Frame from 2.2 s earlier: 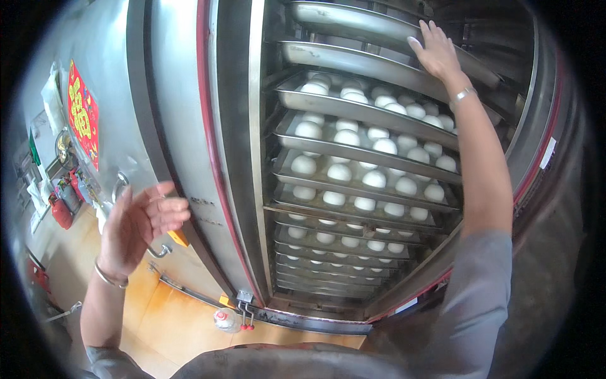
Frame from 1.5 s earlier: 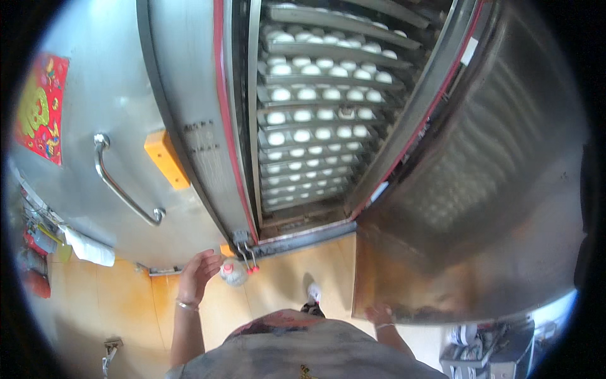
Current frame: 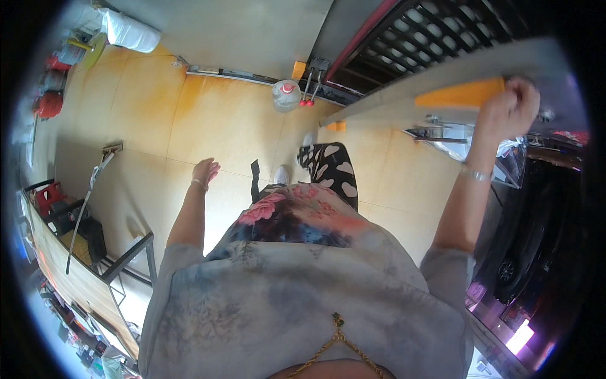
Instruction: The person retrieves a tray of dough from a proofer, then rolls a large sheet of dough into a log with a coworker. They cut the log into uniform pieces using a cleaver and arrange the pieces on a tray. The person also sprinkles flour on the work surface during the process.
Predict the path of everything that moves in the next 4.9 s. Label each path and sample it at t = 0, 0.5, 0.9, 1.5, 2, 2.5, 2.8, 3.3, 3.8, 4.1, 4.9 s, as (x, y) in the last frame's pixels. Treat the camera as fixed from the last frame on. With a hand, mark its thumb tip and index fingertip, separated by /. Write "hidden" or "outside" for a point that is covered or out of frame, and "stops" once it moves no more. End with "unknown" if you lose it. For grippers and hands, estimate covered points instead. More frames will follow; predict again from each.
stainless steel proofer door: (454, 106) (437, 53) (442, 54) (449, 55) (313, 146) hidden hidden hidden hidden hidden hidden
left hand: (212, 159)/(214, 160) (204, 212)/(206, 211) (216, 110)/(219, 112) (241, 229)/(243, 229) (260, 300)/(261, 296) (238, 364)/(236, 360) (287, 352)/(287, 350) (278, 358)/(280, 358) outside outside outside
right hand: (511, 88)/(508, 81) outside unknown

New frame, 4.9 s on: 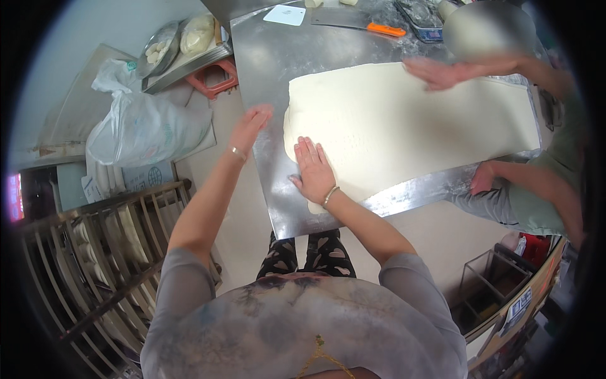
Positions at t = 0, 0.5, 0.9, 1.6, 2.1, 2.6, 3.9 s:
large dough sheet / long dough log: (407, 125) (399, 135) (397, 143) (399, 150) (400, 143) (401, 142) (439, 140)
left hand: (265, 111)/(270, 108) (303, 87)/(305, 73) (324, 97)/(324, 69) (327, 118)/(319, 84) (325, 115)/(312, 84) (329, 85)/(314, 65) (329, 145)/(322, 123)
right hand: (294, 175)/(300, 145) (387, 180)/(401, 161) (391, 186)/(406, 170) (392, 186)/(405, 170) (391, 189)/(401, 171) (391, 188)/(393, 170) (425, 107)/(428, 84)

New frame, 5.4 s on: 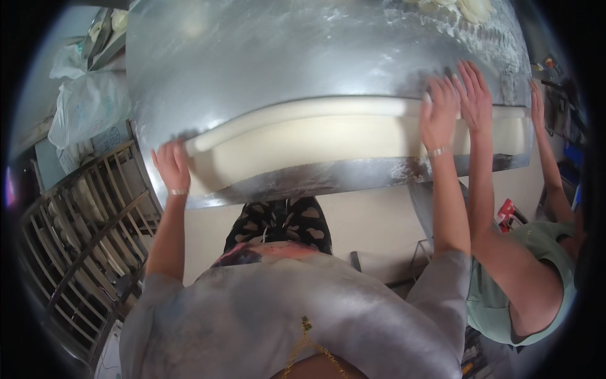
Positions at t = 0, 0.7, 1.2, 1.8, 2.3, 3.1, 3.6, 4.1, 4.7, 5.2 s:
large dough sheet / long dough log: (365, 125) (309, 148) (304, 152) (285, 175) (271, 175) (261, 174) (286, 169) (273, 172) (257, 170) (249, 173)
left hand: (177, 145)/(177, 137) (187, 164)/(183, 145) (190, 127)/(178, 110) (209, 188)/(200, 167) (184, 195)/(179, 176) (165, 196)/(159, 183) (160, 196)/(155, 184) (159, 197)/(156, 182) (162, 196)/(157, 182) (166, 196)/(159, 180)
right hand: (422, 96)/(428, 76) (259, 152)/(267, 129) (373, 112)/(386, 91) (311, 181)/(312, 156) (225, 191)/(219, 172) (169, 190)/(167, 185) (212, 186)/(206, 173) (321, 175)/(318, 152) (165, 190)/(164, 186) (303, 174)/(299, 153)

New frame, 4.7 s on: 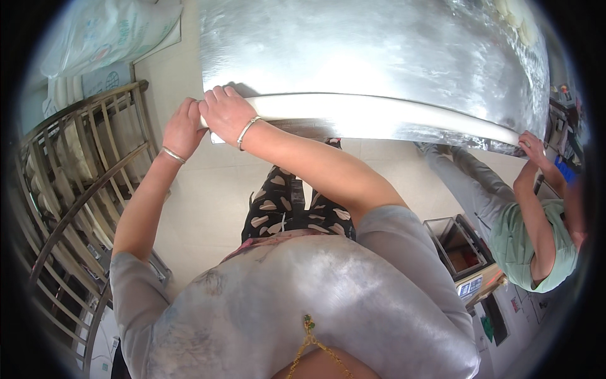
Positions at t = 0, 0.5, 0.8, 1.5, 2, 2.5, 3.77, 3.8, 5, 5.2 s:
large dough sheet / long dough log: (360, 107) (364, 105) (408, 114) (436, 118) (389, 112) (399, 110) (403, 137) (403, 136) (442, 106) (459, 107)
cleaver with orange handle: hidden hidden hidden hidden hidden hidden outside outside (433, 161) (453, 179)
left hand: (203, 128)/(203, 106) (212, 127)/(210, 102) (230, 122)/(231, 95) (209, 127)/(213, 101) (221, 126)/(223, 99) (216, 124)/(216, 99) (206, 136)/(207, 119) (206, 136)/(207, 119) (228, 113)/(220, 89) (283, 101)/(282, 75)
right hand: (217, 117)/(216, 110) (406, 121)/(412, 99) (290, 121)/(294, 97) (478, 139)/(489, 121) (356, 121)/(360, 96) (236, 116)/(236, 104) outside outside (414, 203)/(421, 198) (434, 214)/(439, 209)

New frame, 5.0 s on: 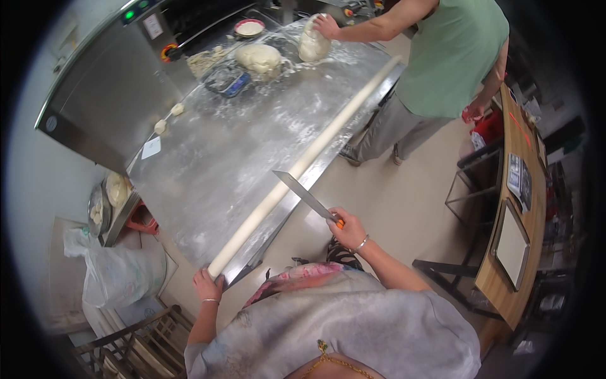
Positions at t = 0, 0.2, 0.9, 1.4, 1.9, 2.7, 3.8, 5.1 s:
large dough sheet / long dough log: (308, 159) (310, 148) (323, 136) (326, 152) (332, 153) (357, 109) (347, 143) (347, 143)
cleaver with orange handle: (305, 195) (333, 182) (395, 133) (403, 98) (392, 89) (419, 76) (387, 56) (387, 65)
small dough end piece: hidden hidden hidden hidden hidden hidden (397, 58) (276, 105)
left hand: (222, 278)/(207, 268) (240, 251)/(227, 239) (337, 136)/(329, 119) (345, 131)/(340, 110) (346, 133)/(337, 115) (394, 71)/(387, 66) (380, 58)/(374, 55) (269, 93)/(266, 101)
right hand: (328, 221)/(329, 214) (354, 208)/(355, 202) (410, 152)/(409, 148) (415, 111)/(414, 108) (410, 99)/(409, 95) (431, 85)/(430, 83) (404, 66)/(404, 67) (401, 74)/(403, 77)

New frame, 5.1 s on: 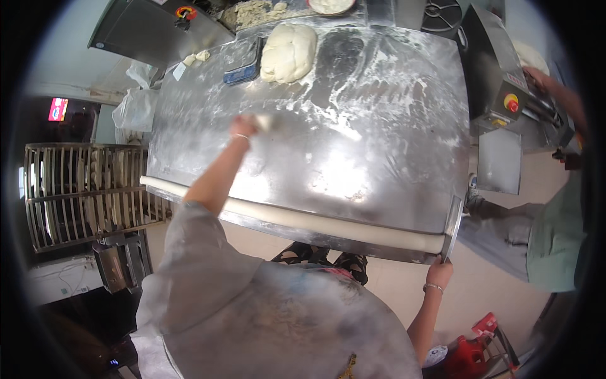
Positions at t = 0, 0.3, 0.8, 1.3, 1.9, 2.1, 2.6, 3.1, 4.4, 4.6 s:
large dough sheet / long dough log: (284, 218) (284, 218) (337, 215) (346, 212) (332, 210) (332, 210) (332, 212) (312, 226) (301, 225) (302, 227)
cleaver with orange handle: (453, 226) (455, 226) (445, 231) (441, 224) (428, 226) (428, 225) (425, 218) (414, 225) (398, 226) (397, 222)
small dough end piece: (262, 122) (195, 74) stops
left hand: (252, 109)/(251, 113) (281, 115)/(277, 114) (423, 249)/(434, 227) (425, 243)/(433, 225) (405, 241)/(415, 227) (406, 242)/(417, 228) (406, 241)/(419, 228) (392, 238)/(401, 224) (377, 236)/(386, 224) (378, 235)/(388, 223)
right hand: (439, 256)/(440, 259) (443, 255)/(444, 256) (437, 250)/(435, 252) (433, 247)/(429, 252) (419, 265)/(421, 263) (419, 265)/(421, 262) (415, 256)/(415, 258) (406, 270)/(410, 266) (387, 266)/(390, 268) (387, 262)/(389, 263)

